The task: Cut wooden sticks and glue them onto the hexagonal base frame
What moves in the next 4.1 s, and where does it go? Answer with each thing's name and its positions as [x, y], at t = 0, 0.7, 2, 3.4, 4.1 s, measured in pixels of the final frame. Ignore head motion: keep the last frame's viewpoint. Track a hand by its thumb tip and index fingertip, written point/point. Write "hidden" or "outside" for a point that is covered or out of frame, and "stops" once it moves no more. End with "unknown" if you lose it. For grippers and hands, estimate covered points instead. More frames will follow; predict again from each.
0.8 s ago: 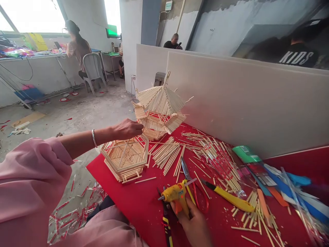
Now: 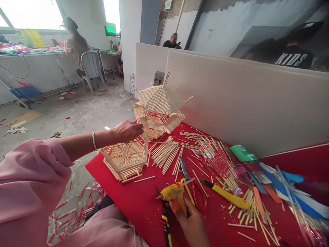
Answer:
yellow hot glue gun: [175, 193] [174, 192] [173, 193] [183, 198] [184, 184]
hexagonal wooden stick base frame: [126, 156] [126, 156] [126, 156] [122, 159] [120, 165]
left hand: [139, 131]/[136, 135] [126, 127]/[126, 129] [134, 129]/[136, 130] [120, 147]/[127, 149] [126, 157]/[128, 161]
right hand: [171, 200]/[171, 197] [169, 200]/[170, 197] [172, 205]/[174, 196] [177, 214]/[178, 199] [180, 195]/[180, 188]

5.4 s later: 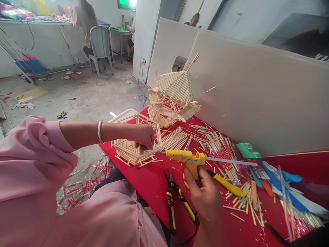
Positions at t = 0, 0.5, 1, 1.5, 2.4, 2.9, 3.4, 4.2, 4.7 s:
yellow hot glue gun: [189, 160] [186, 160] [200, 170] [209, 190] [206, 190] stops
black and yellow cutting pliers: [174, 191] [174, 191] [174, 191] [174, 191] [182, 206] [160, 205] [156, 202] [152, 207] [164, 203]
short wooden stick: hidden hidden hidden [170, 197] [158, 179] [154, 178] [154, 183] [150, 185] [149, 185]
left hand: [149, 149]/[148, 150] [150, 150]/[149, 150] [151, 144]/[150, 148] [165, 199]/[163, 200] [162, 183]/[158, 180] [155, 181]/[153, 182] [154, 185]/[152, 189] [150, 187]/[148, 193] [151, 187]/[146, 190]
right hand: [185, 168]/[186, 166] [182, 169]/[182, 167] [196, 179]/[195, 176] [208, 194]/[201, 194] [181, 221]/[174, 201] [155, 226]/[158, 192] [148, 224]/[157, 190] [144, 228]/[148, 193] [154, 212]/[157, 193]

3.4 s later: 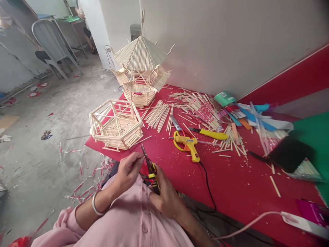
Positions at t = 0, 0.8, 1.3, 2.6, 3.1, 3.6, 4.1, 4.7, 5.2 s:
yellow hot glue gun: [189, 144] [189, 144] [189, 144] [183, 135] [177, 135] [173, 133] [166, 132] stops
black and yellow cutting pliers: [152, 173] [148, 177] [158, 170] [158, 156] stops
left hand: [143, 159]/[143, 163] [140, 162]/[140, 168] [141, 161]/[139, 166] [131, 127]/[129, 129] [131, 128]/[129, 131] stops
right hand: [152, 193]/[151, 163] [148, 197]/[143, 169] [153, 182]/[153, 166] [184, 146]/[186, 142] [180, 145]/[182, 140] [176, 145]/[178, 137] [169, 143]/[170, 138] stops

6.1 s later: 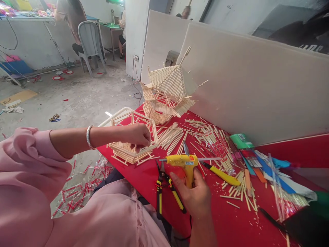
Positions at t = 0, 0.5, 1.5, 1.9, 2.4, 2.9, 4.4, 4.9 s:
yellow hot glue gun: [186, 163] [166, 148] [175, 149] [185, 146] [185, 147] [187, 149] [187, 154] [207, 195]
short wooden stick: hidden [147, 137] [148, 142] [151, 143] [152, 143] [152, 144] [151, 143] [152, 156]
left hand: [147, 146]/[145, 148] [143, 138]/[142, 140] [144, 142]/[143, 146] [146, 145]/[144, 148] [147, 146]/[145, 149] [147, 146]/[142, 148] [147, 141]/[142, 146] [148, 175]/[153, 171]
right hand: [172, 172]/[180, 172] [164, 155]/[170, 154] [171, 156]/[178, 154] [182, 153]/[189, 150] [184, 154]/[190, 151] [181, 154]/[191, 153] [181, 162]/[188, 164] [203, 198]/[206, 201]

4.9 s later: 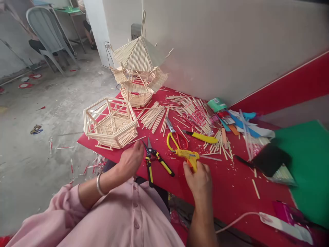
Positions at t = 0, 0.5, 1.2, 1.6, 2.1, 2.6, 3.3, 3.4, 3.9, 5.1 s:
yellow hot glue gun: [190, 157] [195, 162] stops
hexagonal wooden stick base frame: [111, 123] [111, 123] [110, 128] [112, 128] [119, 129] [116, 127] stops
short wooden stick: [134, 136] [139, 146] hidden hidden hidden hidden hidden hidden hidden [91, 122]
left hand: [135, 155]/[140, 151] [133, 154]/[134, 155] [99, 122]/[103, 125] [96, 119]/[101, 122] [105, 130]/[109, 134] [105, 132]/[109, 140] [106, 128]/[109, 133] [105, 123]/[108, 128] [100, 115]/[97, 116] [90, 121]/[88, 128]
right hand: [187, 161]/[191, 163] [187, 164]/[200, 159] [115, 146]/[121, 141] [127, 140]/[130, 140] [141, 132]/[143, 131] [141, 134]/[141, 133] [143, 137]/[143, 135] [143, 137]/[144, 135] [144, 138]/[145, 136] [95, 118]/[101, 124]

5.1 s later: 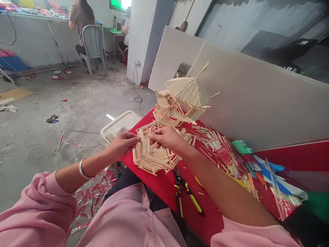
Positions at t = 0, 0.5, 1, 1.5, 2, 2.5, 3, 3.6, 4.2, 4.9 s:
yellow hot glue gun: [228, 205] [228, 205] [228, 205] [228, 205] [227, 204] [243, 212] stops
black and yellow cutting pliers: [180, 184] [180, 184] [180, 184] [180, 184] [180, 184] [180, 184] [180, 184] [180, 184] [180, 184] [193, 189]
scissors with yellow and red handles: [198, 181] [198, 181] [198, 181] [198, 181] [198, 181] [198, 181] [228, 170] [239, 203] [238, 200] [219, 169]
short wooden stick: [142, 139] [143, 139] [155, 134] [199, 177] [208, 181] [205, 173] [202, 167] [215, 175] [207, 175] [189, 174]
left hand: [143, 137]/[137, 143] [146, 139]/[135, 145] [146, 136]/[138, 141] [195, 191]/[194, 180] [216, 191]/[205, 191] [212, 179]/[201, 178] [208, 170]/[200, 167] [225, 180]/[212, 181] [215, 179]/[204, 179] [195, 177]/[187, 175]
right hand: [146, 136]/[150, 142] [143, 139]/[147, 144] [152, 135]/[154, 137] [195, 185]/[189, 181] [231, 221]/[232, 210] [214, 181]/[213, 174] [210, 171]/[212, 159] [209, 193]/[208, 178] [213, 186]/[212, 173] [176, 204]/[186, 182]

